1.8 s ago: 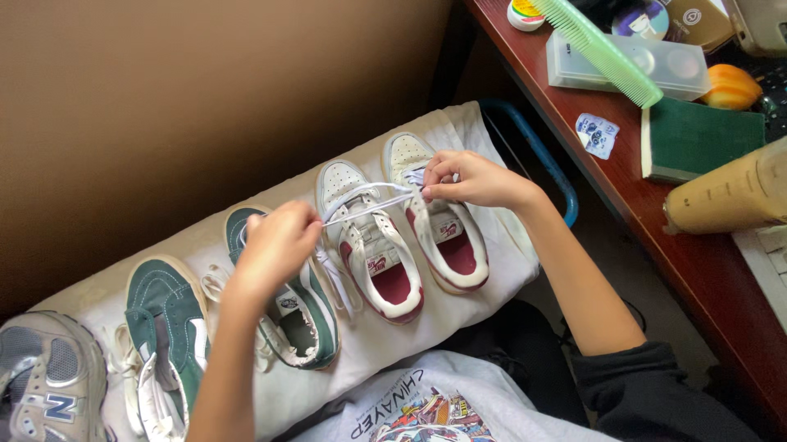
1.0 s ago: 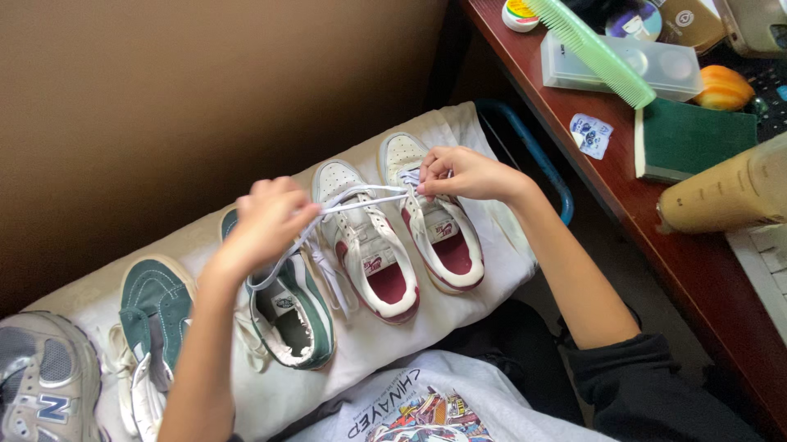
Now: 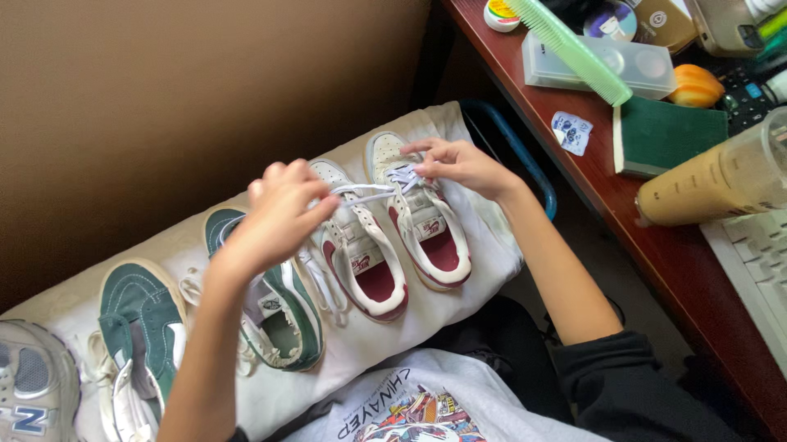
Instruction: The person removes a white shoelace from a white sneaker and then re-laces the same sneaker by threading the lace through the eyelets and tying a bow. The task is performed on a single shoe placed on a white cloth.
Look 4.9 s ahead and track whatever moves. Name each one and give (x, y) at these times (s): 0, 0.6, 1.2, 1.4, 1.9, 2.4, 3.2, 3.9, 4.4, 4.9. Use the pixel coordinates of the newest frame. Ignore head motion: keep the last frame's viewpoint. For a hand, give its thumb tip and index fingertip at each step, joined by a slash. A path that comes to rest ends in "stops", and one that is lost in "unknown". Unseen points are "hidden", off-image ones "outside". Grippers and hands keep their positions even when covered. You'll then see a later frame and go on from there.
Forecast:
white shoelace: (375, 193) (398, 187) (382, 198) (383, 193) (382, 197) (403, 181) (351, 171) (351, 138) (357, 170) (407, 177)
white and maroon sneaker: (419, 212) (418, 217) (415, 213) (415, 214) (414, 215) (416, 213) (425, 230) (425, 230) (425, 230) (422, 217)
left hand: (331, 207)/(323, 209) (387, 198)/(373, 198) (357, 220)/(353, 231) (356, 204)/(358, 212) (348, 214)/(342, 227) (387, 186)/(375, 190) (334, 158)/(328, 183) (252, 158)/(248, 190) (316, 124)/(304, 138) (403, 162)/(390, 152)
right hand: (421, 172)/(433, 184) (413, 172)/(413, 177) (416, 200)/(404, 173) (418, 201)/(405, 184) (419, 202)/(412, 186) (422, 194)/(425, 176) (360, 162)/(356, 177) (409, 127)/(411, 133) (398, 162)/(408, 141) (415, 202)/(431, 195)

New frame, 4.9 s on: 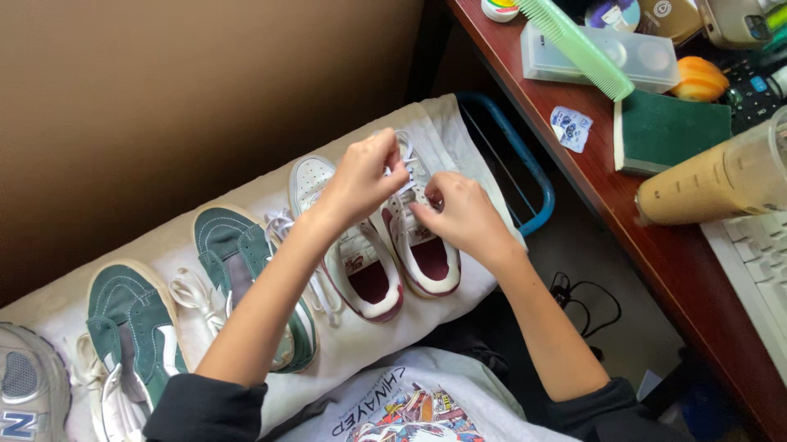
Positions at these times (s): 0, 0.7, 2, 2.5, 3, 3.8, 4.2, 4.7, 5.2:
white shoelace: (406, 178) (395, 155) (424, 181) (418, 185) (404, 181) (411, 182) (413, 183) (408, 185) (407, 186)
left hand: (402, 163)/(389, 152) (413, 181)/(411, 178) (422, 229)/(392, 163) (413, 237)/(357, 167) (379, 193)/(372, 203) (378, 202)/(371, 215) (385, 197)/(374, 215) (385, 200)/(378, 209) (381, 204)/(378, 210)
right hand: (413, 205)/(430, 196) (442, 184)/(436, 186) (486, 169)/(483, 168) (458, 176)/(457, 174) (437, 193)/(441, 190) (454, 186)/(461, 182) (462, 186)/(460, 174) (441, 185)/(438, 193) (441, 184)/(443, 195)

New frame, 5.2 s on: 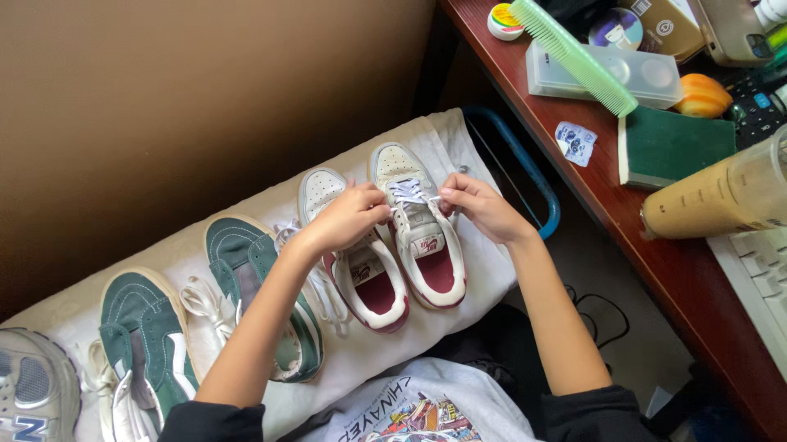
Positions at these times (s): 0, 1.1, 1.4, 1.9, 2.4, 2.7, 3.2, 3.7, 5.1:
white shoelace: (412, 194) (461, 194) (472, 204) (459, 176) (460, 176) (462, 172) (473, 242) (435, 212) (427, 188)
white and maroon sneaker: (418, 226) (418, 226) (418, 226) (418, 226) (418, 226) (418, 226) (426, 251) (426, 249) (421, 221)
left hand: (387, 211)/(384, 217) (442, 183)/(455, 163) (470, 196)/(448, 213) (383, 142)/(364, 171) (396, 152)/(381, 179) (407, 150)/(393, 169) (423, 224)/(400, 216) (417, 231)/(399, 221) (397, 217)/(390, 221)
right hand: (446, 192)/(448, 203) (521, 192)/(527, 206) (488, 209)/(492, 221) (586, 200)/(583, 220) (610, 178)/(599, 201) (542, 174)/(560, 193) (494, 194)/(503, 185) (452, 208)/(446, 200) (456, 185)/(457, 178)

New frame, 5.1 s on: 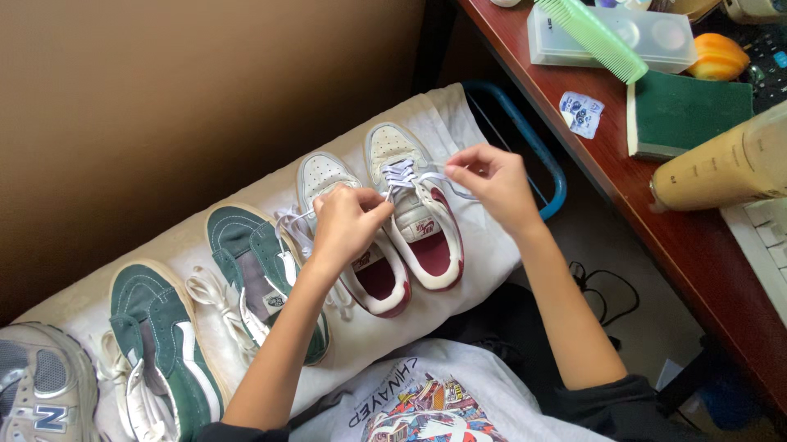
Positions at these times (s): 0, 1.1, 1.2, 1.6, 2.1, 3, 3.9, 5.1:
white shoelace: (418, 176) (397, 187) (397, 187) (387, 190) (340, 203) (376, 197) (349, 209) (376, 200)
left hand: (388, 207)/(382, 211) (390, 211)/(385, 209) (394, 207)/(387, 206) (374, 196)/(371, 196) (250, 217)/(248, 215) (358, 200)/(351, 204) (267, 214)/(263, 229) (349, 207)/(342, 208)
right hand: (449, 171)/(449, 164) (406, 202)/(408, 198) (406, 200)/(408, 196) (406, 199)/(410, 195) (409, 199)/(416, 198) (404, 196)/(418, 193) (408, 172)/(427, 180) (411, 180)/(428, 191)

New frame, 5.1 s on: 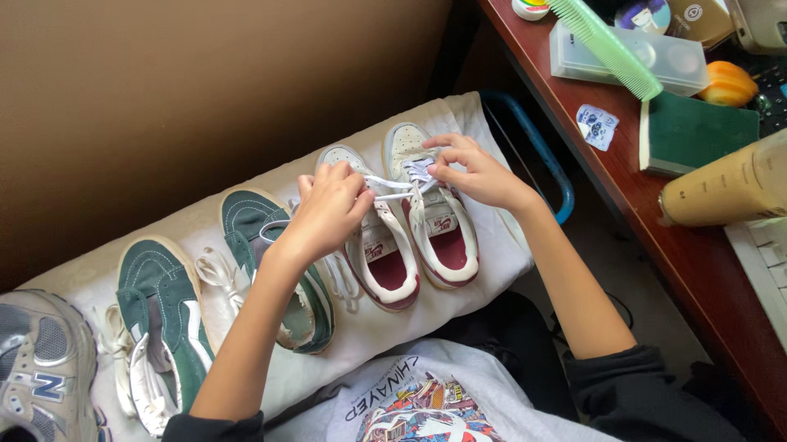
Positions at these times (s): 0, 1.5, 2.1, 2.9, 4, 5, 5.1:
white shoelace: (396, 190) (422, 178) (391, 165) (352, 154) (425, 180) (454, 181) (455, 182)
white and maroon sneaker: (432, 209) (435, 214) (436, 225) (436, 225) (431, 219) (441, 216) (440, 217)
left hand: (371, 194)/(362, 196) (402, 196)/(389, 189) (386, 144)/(373, 169) (308, 162)/(307, 177) (428, 158)/(432, 153) (441, 179)/(443, 147) (441, 179)/(443, 148)
right hand: (432, 174)/(447, 186) (413, 195)/(416, 175) (417, 173)/(397, 172) (393, 157)/(395, 155) (435, 209)/(449, 191) (477, 186)/(464, 187) (476, 187)/(463, 187)

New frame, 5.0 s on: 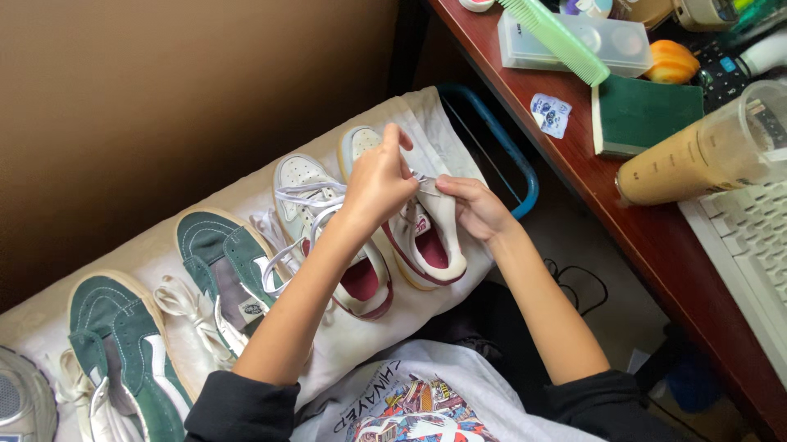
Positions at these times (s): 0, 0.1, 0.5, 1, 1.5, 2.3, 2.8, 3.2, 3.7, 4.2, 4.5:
white shoelace: (418, 179) (419, 181) (420, 181) (348, 193) (330, 196) (412, 185) (393, 186) (404, 186) (398, 185) (388, 183) (402, 183)
left hand: (405, 178)/(404, 146) (405, 178)/(404, 147) (405, 176)/(406, 148) (440, 174)/(423, 143) (421, 183)/(420, 155) (399, 218)/(365, 163) (397, 218)/(358, 162) (397, 219)/(356, 163) (399, 218)/(349, 162) stops
right hand: (443, 182)/(431, 183) (442, 183)/(430, 184) (441, 183)/(428, 184) (446, 184)/(432, 183) (447, 180)/(431, 187) (483, 158)/(479, 153) (416, 193)/(416, 185) (473, 163)/(477, 155) (449, 173)/(451, 166) (413, 192)/(411, 184) (456, 172)/(457, 166)

